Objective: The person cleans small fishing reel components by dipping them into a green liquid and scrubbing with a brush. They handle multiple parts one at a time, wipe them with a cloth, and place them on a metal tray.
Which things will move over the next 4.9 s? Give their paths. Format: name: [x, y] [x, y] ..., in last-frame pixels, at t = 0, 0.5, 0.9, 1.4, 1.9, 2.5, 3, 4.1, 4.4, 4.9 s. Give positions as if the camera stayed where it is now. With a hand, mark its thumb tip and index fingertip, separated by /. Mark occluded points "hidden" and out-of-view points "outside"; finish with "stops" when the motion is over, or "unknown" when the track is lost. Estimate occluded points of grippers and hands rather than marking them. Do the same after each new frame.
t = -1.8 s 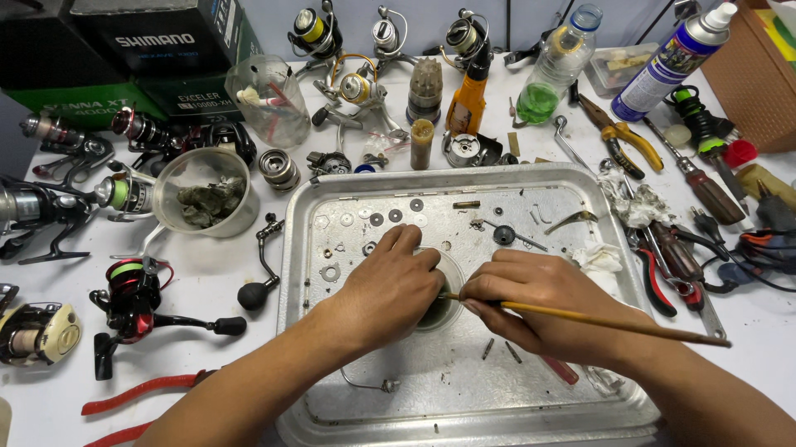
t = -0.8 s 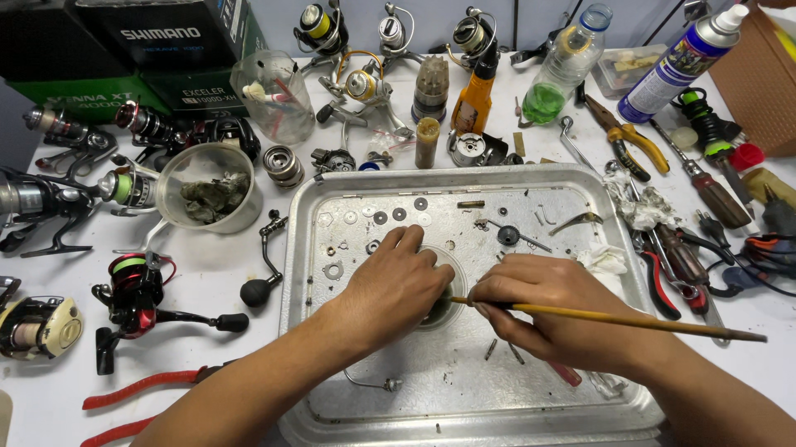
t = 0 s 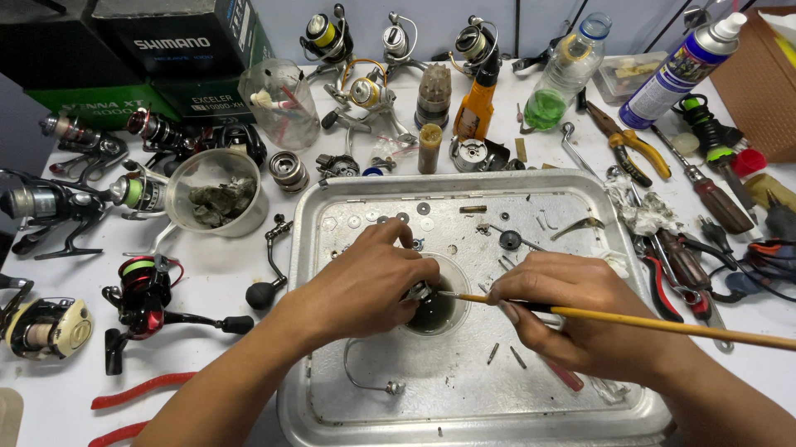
long yellow-handled paintbrush: [616, 319] [567, 364] [561, 371] [607, 353] [596, 374] [597, 367] [549, 369] [578, 365] stops
right hand: [509, 307]/[491, 302] [485, 327]/[473, 319] [487, 329]/[476, 326] [483, 315]/[480, 318] [485, 340]/[471, 331] [496, 333]/[481, 322] [486, 327]/[473, 321] [494, 327]/[479, 319] [487, 329]/[471, 318] [495, 327]/[481, 316]

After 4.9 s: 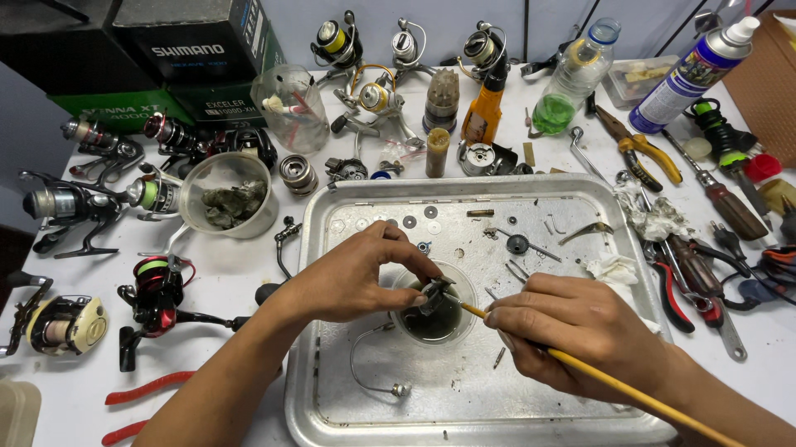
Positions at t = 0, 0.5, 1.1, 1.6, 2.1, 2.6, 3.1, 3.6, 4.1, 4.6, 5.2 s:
long yellow-handled paintbrush: [582, 368] [554, 372] [583, 371] [576, 375] [622, 355] [622, 360] [621, 355] [626, 352] [627, 352] [620, 347] [583, 333]
gray reel side cover: [433, 294] [430, 294] [427, 294] [430, 293] [431, 288] [431, 287] [427, 286] [435, 291] [438, 295] [395, 251] [227, 259]
left hand: [422, 304]/[441, 276] [420, 301]/[436, 276] [415, 296]/[436, 274] [416, 294]/[436, 273] [429, 305]/[443, 281] [428, 306]/[452, 272] [411, 300]/[431, 267] [435, 304]/[456, 283] [442, 304]/[460, 279] [383, 269]/[400, 235] [218, 267]/[242, 236]

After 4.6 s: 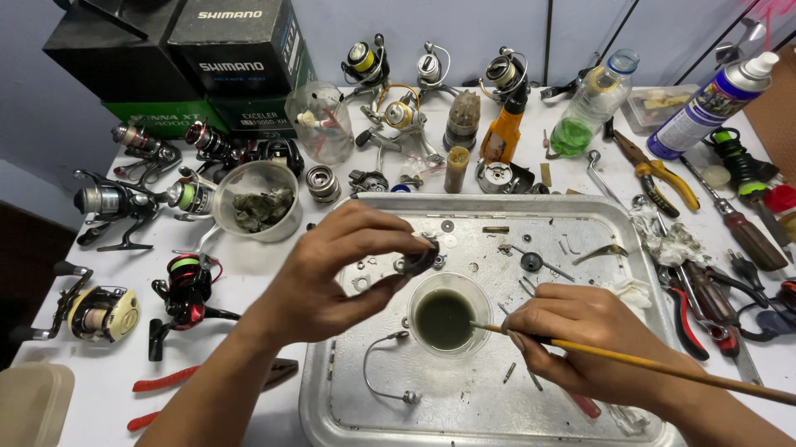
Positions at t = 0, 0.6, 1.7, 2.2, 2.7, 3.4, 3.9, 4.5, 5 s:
long yellow-handled paintbrush: [627, 360] [545, 352] [608, 327] hidden [755, 301] [643, 236] [601, 230] stops
gray reel side cover: [419, 258] [262, 259] [266, 282] stops
curved metal reel trim piece: [602, 252] [602, 252] [602, 252] [602, 252] [602, 252] [602, 252] [602, 252] [584, 252] [585, 241]
left hand: [405, 276]/[423, 245] [247, 267]/[270, 240] [263, 257]/[255, 241] [327, 287]/[320, 271] [379, 326]/[380, 307] [373, 325]/[376, 308] [384, 329]/[390, 305] [386, 328]/[389, 309] [362, 294]/[363, 275]
right hand: [513, 333]/[505, 330] [514, 329]/[509, 326] [537, 324]/[523, 317] [679, 263]/[637, 236] [697, 257]/[671, 251] [634, 223]/[618, 208] [663, 255]/[661, 235] [605, 250]/[599, 247] [591, 249]/[606, 243]

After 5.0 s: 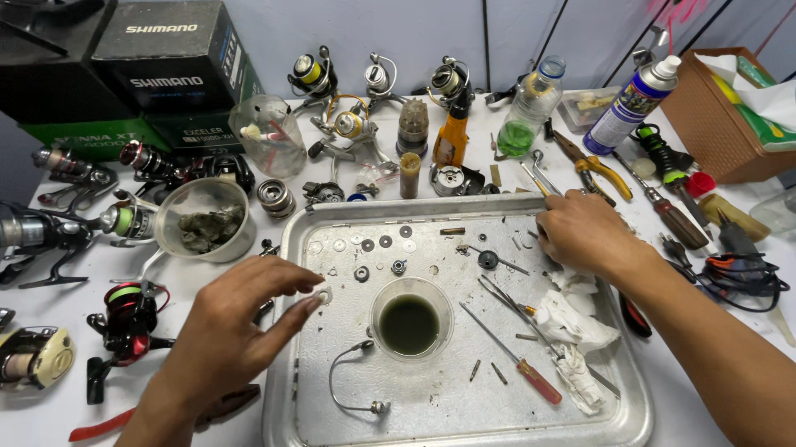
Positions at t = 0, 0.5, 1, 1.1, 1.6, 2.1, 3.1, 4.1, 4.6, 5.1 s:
long yellow-handled paintbrush: [547, 196] [547, 196] [547, 196] [547, 196] [547, 196] [547, 196] [547, 196] [589, 315] [488, 334] [498, 349]
curved metal reel trim piece: [534, 235] [533, 222] [409, 265] [398, 275] [472, 243] [399, 304] [415, 327] [405, 320] [406, 320] [412, 320]
left hand: [318, 305]/[318, 286] [294, 251]/[296, 239] [407, 276]/[406, 246] [401, 273]/[396, 254] [358, 317]/[357, 300] [396, 303]/[398, 293] [400, 318]/[395, 308] [379, 309]/[382, 302] [372, 301]/[378, 306] [386, 299]/[386, 307]
right hand: [541, 242]/[554, 236] [538, 222]/[542, 221] [417, 274]/[422, 263] [401, 279]/[408, 267] [484, 256]/[487, 242] [410, 302]/[416, 298] [586, 231]/[595, 228] [585, 294]/[555, 274] [444, 338]/[428, 333] [455, 333]/[435, 335]

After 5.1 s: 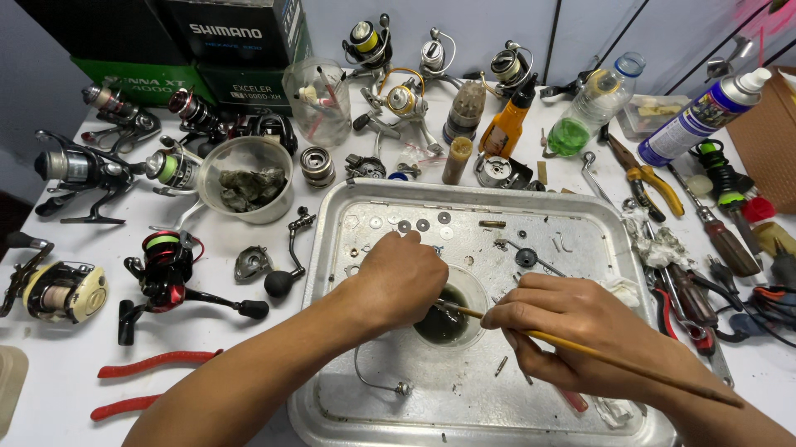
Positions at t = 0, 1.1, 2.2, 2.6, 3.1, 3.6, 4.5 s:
long yellow-handled paintbrush: [582, 350] [574, 364] [587, 372] [582, 379] [588, 373] [582, 372] [574, 375]
left hand: [422, 282]/[420, 289] [431, 276]/[425, 282] [475, 271]/[464, 269] [468, 269]/[460, 277] [472, 288]/[457, 293] [460, 282]/[449, 286] [462, 277]/[449, 284]

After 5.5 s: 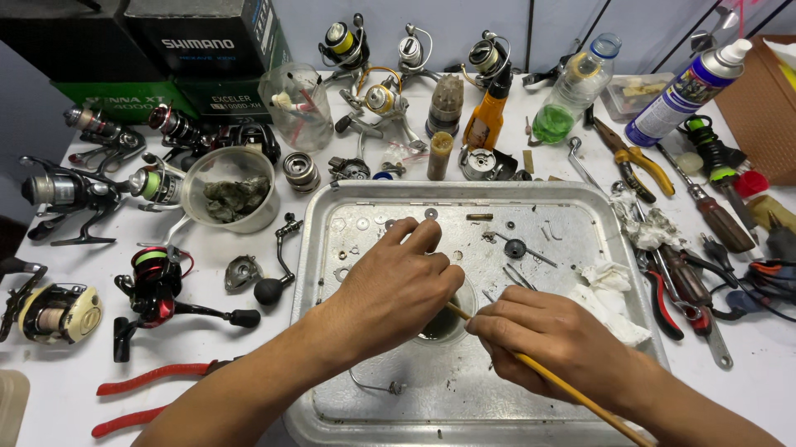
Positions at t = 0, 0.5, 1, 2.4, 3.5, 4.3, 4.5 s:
long yellow-handled paintbrush: [550, 376] [523, 371] [524, 370] [597, 372] [593, 376] [519, 372] [504, 375]
left hand: [449, 284]/[433, 287] [428, 292]/[414, 281] [416, 278]/[412, 275] [401, 295]/[409, 285] [402, 300]/[409, 292] [419, 298]/[406, 295] [426, 294]/[414, 294]
right hand: [483, 334]/[469, 327] [495, 349]/[480, 342] [493, 353]/[478, 338] [524, 348]/[503, 337] [516, 340]/[498, 339] [493, 354]/[480, 348] [479, 364]/[474, 346]

